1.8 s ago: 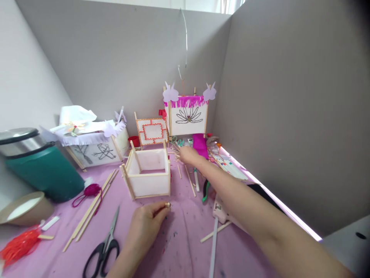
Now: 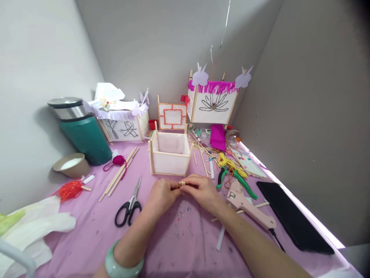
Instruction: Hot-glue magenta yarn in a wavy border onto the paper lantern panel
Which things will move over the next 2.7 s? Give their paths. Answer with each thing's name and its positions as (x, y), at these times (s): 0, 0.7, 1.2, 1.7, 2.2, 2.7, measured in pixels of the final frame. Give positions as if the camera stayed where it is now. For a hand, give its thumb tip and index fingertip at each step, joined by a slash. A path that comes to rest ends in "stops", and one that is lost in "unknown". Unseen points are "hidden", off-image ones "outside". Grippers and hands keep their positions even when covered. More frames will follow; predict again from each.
left hand: (182, 189)/(185, 192) (184, 189)/(185, 195) (183, 187)/(187, 184) (186, 188)/(189, 181) (191, 190)/(192, 185) (188, 190)/(188, 194)
right hand: (182, 187)/(179, 189) (183, 187)/(183, 193) (182, 184)/(178, 186) (183, 185)/(180, 187) (185, 184)/(183, 186) (196, 164)/(198, 164)

